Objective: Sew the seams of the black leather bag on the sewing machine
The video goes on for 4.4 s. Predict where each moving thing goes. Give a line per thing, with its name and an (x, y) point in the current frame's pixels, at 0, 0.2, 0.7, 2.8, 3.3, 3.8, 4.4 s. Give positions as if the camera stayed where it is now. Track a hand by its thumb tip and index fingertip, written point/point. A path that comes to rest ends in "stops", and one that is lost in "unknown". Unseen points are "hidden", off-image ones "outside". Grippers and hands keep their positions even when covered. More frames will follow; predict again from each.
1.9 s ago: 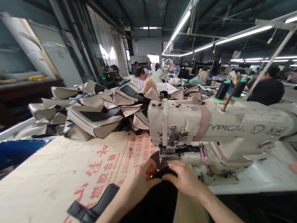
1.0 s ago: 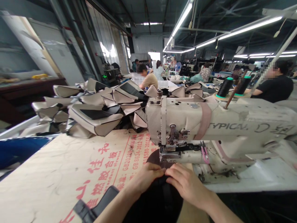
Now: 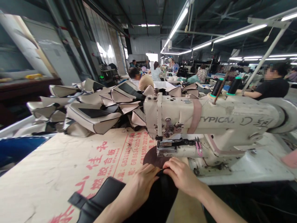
black leather bag with beige lining: (146, 203) (146, 200) (146, 195) hidden (119, 168) (117, 173) (116, 169)
left hand: (157, 176)/(162, 176) (157, 173)/(162, 175) (157, 168)/(160, 173) unknown

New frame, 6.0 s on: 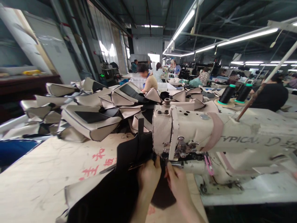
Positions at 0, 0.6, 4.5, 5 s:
black leather bag with beige lining: (114, 192) (110, 189) (112, 181) (104, 179)
left hand: (156, 158)/(153, 169) (156, 158)/(154, 167) (155, 156)/(154, 164) (145, 154)/(143, 162)
right hand: (169, 165)/(168, 179) (262, 183)/(264, 168) unknown

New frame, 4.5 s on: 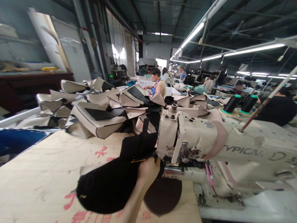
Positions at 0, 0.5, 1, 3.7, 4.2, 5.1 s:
black leather bag with beige lining: (114, 178) (107, 175) (61, 194) outside outside outside
left hand: (156, 158)/(154, 166) (147, 155)/(144, 163) (124, 178)/(120, 183) unknown

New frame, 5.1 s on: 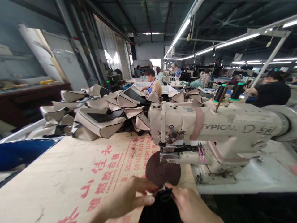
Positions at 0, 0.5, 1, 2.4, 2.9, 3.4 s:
black leather bag with beige lining: (160, 209) (157, 209) (154, 209) (161, 206) (162, 218) (165, 221)
left hand: (155, 189)/(162, 186) (146, 150)/(145, 144) (142, 197)/(152, 189) (164, 180)/(154, 192) (161, 188)/(159, 195) (147, 210)/(162, 193)

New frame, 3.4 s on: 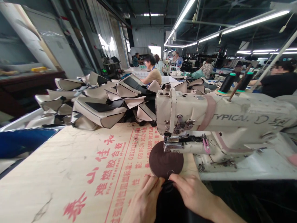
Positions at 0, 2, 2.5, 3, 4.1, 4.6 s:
black leather bag with beige lining: (171, 204) (149, 160) (131, 169) (133, 167) (131, 165) (131, 163)
right hand: (177, 185)/(170, 186) (165, 144)/(161, 148) (165, 147)/(162, 150) (164, 146)/(160, 147) (165, 143)/(161, 148) (165, 145)/(162, 150)

